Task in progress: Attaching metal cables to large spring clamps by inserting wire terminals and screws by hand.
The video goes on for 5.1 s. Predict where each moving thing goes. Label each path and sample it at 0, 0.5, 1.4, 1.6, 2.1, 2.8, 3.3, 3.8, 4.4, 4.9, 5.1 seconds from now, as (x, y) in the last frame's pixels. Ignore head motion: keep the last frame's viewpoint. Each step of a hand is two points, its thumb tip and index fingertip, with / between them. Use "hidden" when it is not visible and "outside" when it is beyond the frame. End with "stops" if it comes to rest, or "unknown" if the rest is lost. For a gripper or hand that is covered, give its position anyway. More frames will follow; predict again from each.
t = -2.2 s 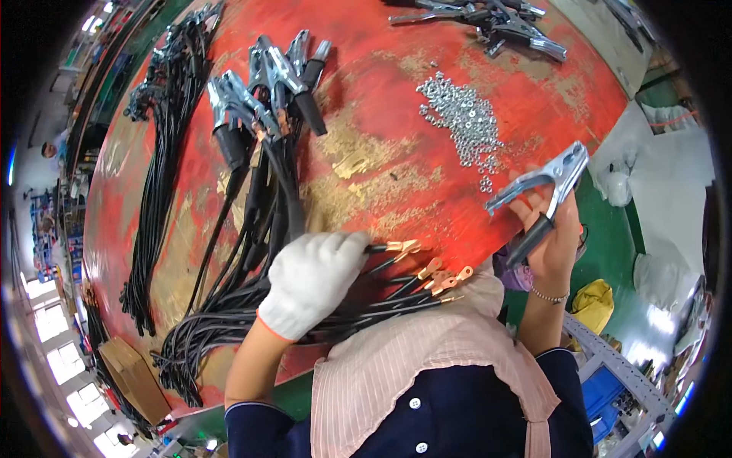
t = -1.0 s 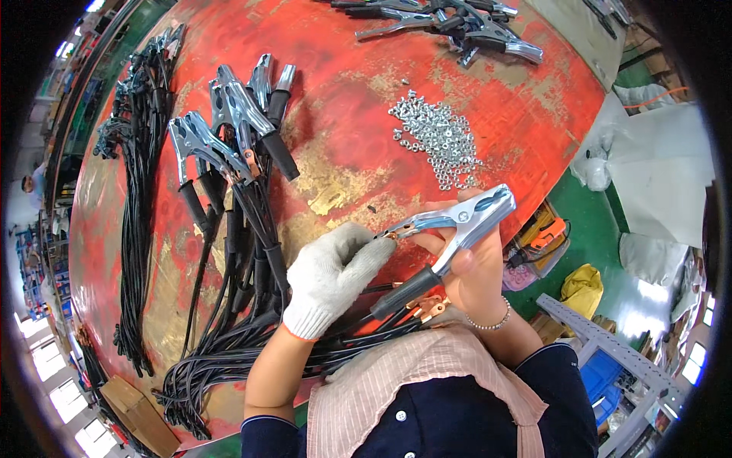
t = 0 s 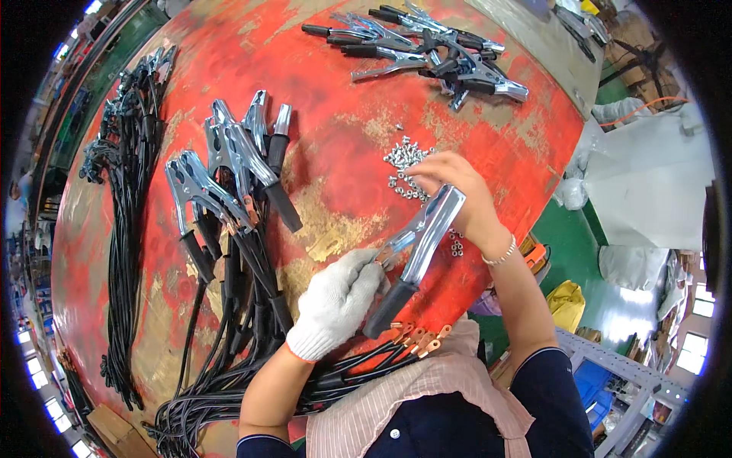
metal spring clamp with black grip: (421, 240) (418, 241) (436, 262) (439, 253) (377, 202) (388, 214) (388, 210) (385, 211) (386, 210) (390, 209) (348, 199)
black cable with copper terminal: (380, 260) (380, 261) (384, 273) (392, 263) (362, 229) (362, 252) (359, 254) (357, 254) (357, 255) (358, 254) (323, 241)
left hand: (374, 269)/(383, 257) (373, 273)/(379, 259) (376, 288)/(378, 249) (387, 279)/(386, 240) (360, 245)/(365, 223) (363, 267)/(367, 238) (363, 266)/(366, 238) (360, 264)/(366, 239) (360, 265)/(362, 237) (358, 264)/(360, 238) (322, 259)/(313, 218)
right hand: (423, 185)/(415, 169) (398, 191)/(395, 182) (395, 258)/(393, 260) (424, 236)/(405, 232) (402, 194)/(403, 188) (376, 250)/(380, 234) (373, 255)/(374, 237) (369, 255)/(370, 241) (391, 267)/(379, 252) (379, 266)/(375, 254) (418, 233)/(421, 214)

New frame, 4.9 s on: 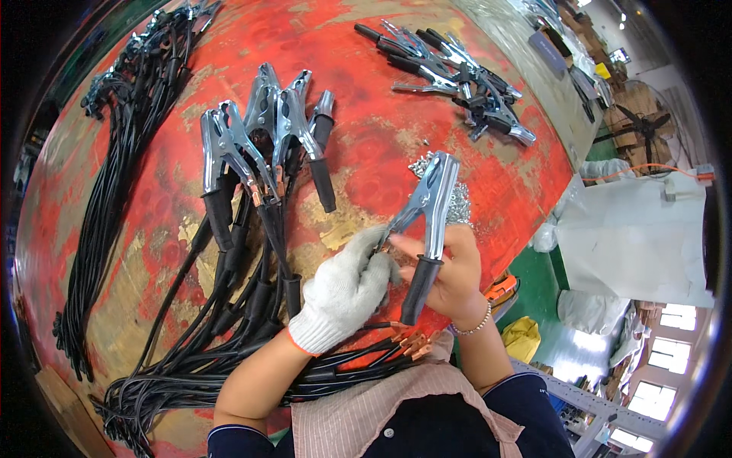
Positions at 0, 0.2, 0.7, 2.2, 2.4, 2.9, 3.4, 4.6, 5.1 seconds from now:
metal spring clamp with black grip: (430, 210) (399, 192) (210, 168) (211, 158) stops
metal spring clamp with black grip: hidden hidden (490, 104) (504, 197) (499, 260) (478, 284) (477, 286) (464, 265) (470, 273)
black cable with copper terminal: (379, 248) (354, 229) (218, 226) hidden hidden hidden hidden hidden hidden
black cable with copper terminal: hidden hidden hidden (373, 248) (389, 265) (402, 293) (405, 296) (414, 277) (415, 285)
left hand: (379, 257)/(381, 234) (350, 245)/(347, 205) (238, 214)/(204, 186) (381, 261)/(378, 264) (389, 274)/(390, 283) (410, 305)/(393, 305) (418, 306)/(398, 306) (410, 286)/(413, 280) (413, 295)/(415, 277)
right hand: (398, 262)/(400, 249) (432, 238)/(440, 222) (483, 123)/(501, 92) (525, 225)/(512, 192) (531, 255)/(505, 229) (502, 284)/(479, 254) (509, 289)/(480, 256) (417, 170)/(420, 166) (442, 274)/(427, 272)

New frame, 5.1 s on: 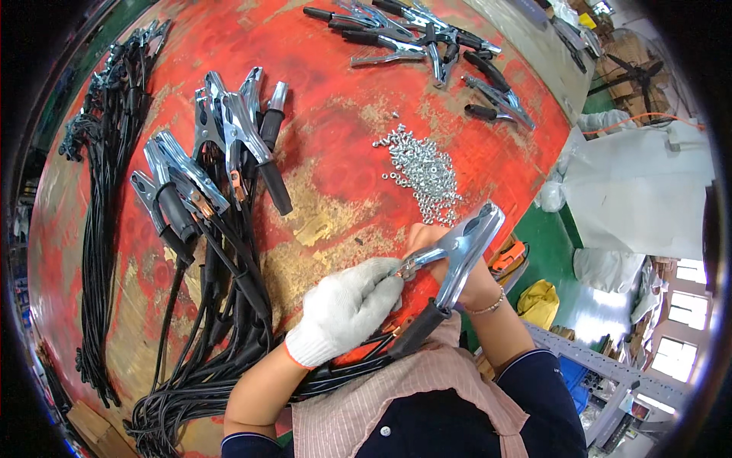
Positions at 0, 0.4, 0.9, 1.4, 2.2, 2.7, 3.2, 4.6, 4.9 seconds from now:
metal spring clamp with black grip: (457, 253) (384, 209) (383, 209) (394, 201) (395, 202) (396, 200) (401, 204) (403, 209) (405, 211)
black cable with copper terminal: (398, 273) (358, 242) (362, 247) (363, 247) (364, 248) (364, 248) (365, 249) (369, 255) (369, 255)
left hand: (395, 284)/(398, 263) (365, 246)/(365, 226) (365, 253)/(368, 237) (369, 255)/(375, 236) (369, 256)/(374, 239) (367, 256)/(370, 235) (371, 259)/(376, 237) (370, 264)/(371, 240) (370, 265)/(372, 245)
right hand: (425, 258)/(410, 256) (407, 191)/(408, 180) (403, 196)/(405, 185) (380, 242)/(378, 231) (375, 250)/(375, 233) (381, 265)/(375, 244) (381, 247)/(378, 232) (387, 266)/(383, 245) (385, 262)/(380, 247)

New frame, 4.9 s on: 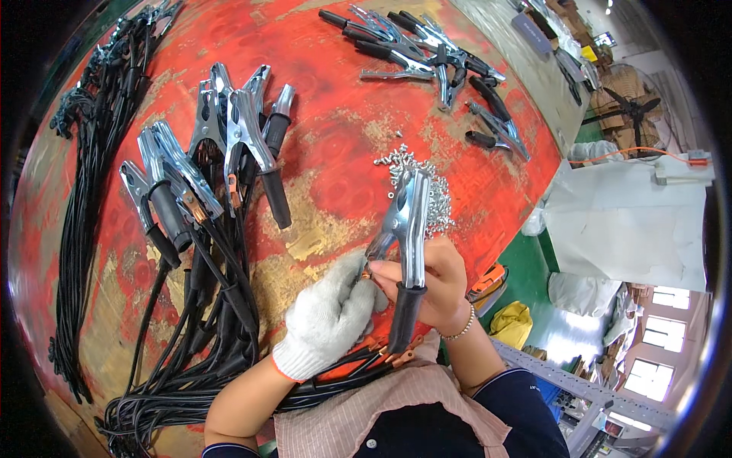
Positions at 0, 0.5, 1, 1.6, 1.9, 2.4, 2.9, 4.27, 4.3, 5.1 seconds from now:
metal spring clamp with black grip: (407, 235) (410, 233) (415, 235) (375, 226) (192, 170) (190, 178) stops
metal spring clamp with black grip: (501, 127) (501, 127) (501, 127) (501, 127) (504, 126) (565, 154) (480, 269) (466, 278) (451, 271) (445, 266)
black cable with copper terminal: (364, 275) (366, 274) (369, 276) (337, 266) (219, 226) hidden hidden hidden hidden hidden
black cable with copper terminal: hidden hidden hidden hidden hidden (367, 348) (326, 282) (382, 286) (380, 282) (381, 290)
left hand: (365, 285)/(367, 264) (369, 285)/(371, 262) (371, 286)/(369, 259) (337, 279)/(328, 242) (221, 225)/(187, 202) (352, 360)/(349, 349) (318, 298)/(316, 287) (377, 296)/(381, 281) (373, 293)/(377, 279) (377, 301)/(383, 292)
right hand: (379, 283)/(378, 268) (373, 276)/(377, 262) (376, 272)/(380, 259) (401, 264)/(403, 245) (509, 147)/(515, 133) (539, 167)/(533, 148) (507, 268)/(485, 233) (487, 244)/(457, 220) (489, 220)/(449, 204) (401, 277)/(400, 254)

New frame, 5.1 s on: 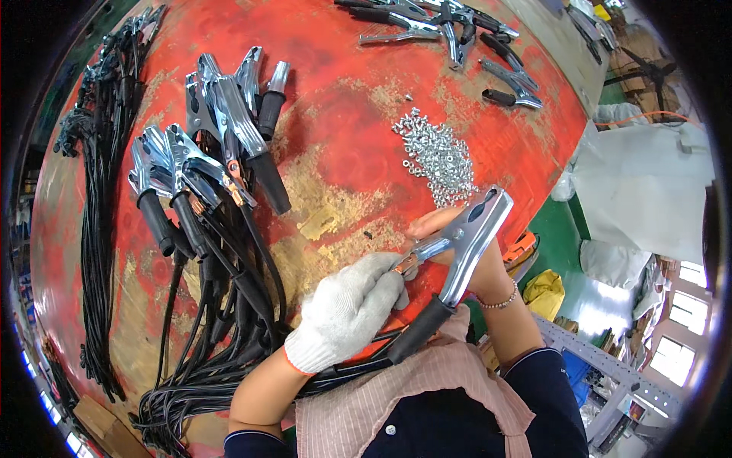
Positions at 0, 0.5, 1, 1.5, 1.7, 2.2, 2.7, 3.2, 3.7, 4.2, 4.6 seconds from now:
metal spring clamp with black grip: (464, 242) (478, 257) (476, 262) (383, 201) (408, 203) (411, 201) (413, 198) (415, 201) (424, 204) (421, 210) (195, 138)
black cable with copper terminal: (399, 268) (406, 275) (407, 269) (363, 245) (373, 251) (373, 249) (372, 251) (371, 251) (375, 254) (373, 256) (187, 212)
left hand: (394, 281)/(402, 269) (399, 289)/(409, 276) (385, 281)/(403, 244) (360, 249)/(366, 232) (370, 263)/(371, 229) (368, 262)/(370, 228) (369, 262)/(370, 230) (369, 262)/(370, 230) (371, 267)/(373, 230) (366, 268)/(370, 232) (195, 222)/(169, 195)
right hand: (421, 253)/(419, 228) (432, 254)/(421, 213) (450, 246)/(427, 208) (412, 172)/(418, 165) (415, 170)/(419, 163) (390, 245)/(384, 232) (377, 255)/(383, 238) (380, 251)/(381, 233) (402, 265)/(392, 245) (399, 270)/(398, 255) (514, 111)/(517, 95)

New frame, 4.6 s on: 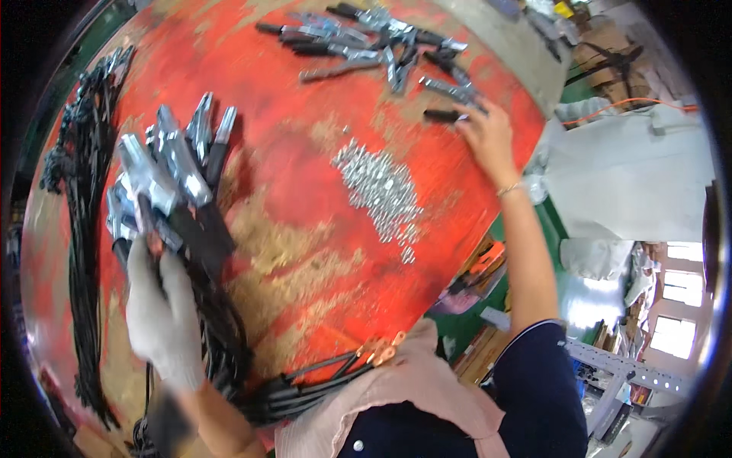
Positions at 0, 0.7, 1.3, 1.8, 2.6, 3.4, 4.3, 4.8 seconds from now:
metal spring clamp with black grip: (154, 189) (183, 185) stops
metal spring clamp with black grip: (461, 105) (482, 172) (467, 249) (446, 259) (419, 275) (391, 247) (391, 247) (386, 243)
black cable with copper terminal: (157, 248) (217, 286) stops
black cable with copper terminal: hidden (356, 343) (325, 306) (336, 281) (353, 299) (346, 278) stops
left hand: (162, 258)/(140, 235) (333, 351)/(336, 342) (321, 318)/(325, 312) (335, 299)/(338, 289) (352, 310)/(346, 313) (342, 290)/(343, 273) (342, 290)/(350, 275) (335, 289)/(346, 278)
right hand: (462, 124)/(464, 108) (506, 186)/(479, 154) (496, 251)/(474, 217) (475, 250)/(445, 216) (449, 278)/(416, 237) (430, 186)/(397, 170) (367, 125)/(368, 118) (357, 129)/(361, 123)

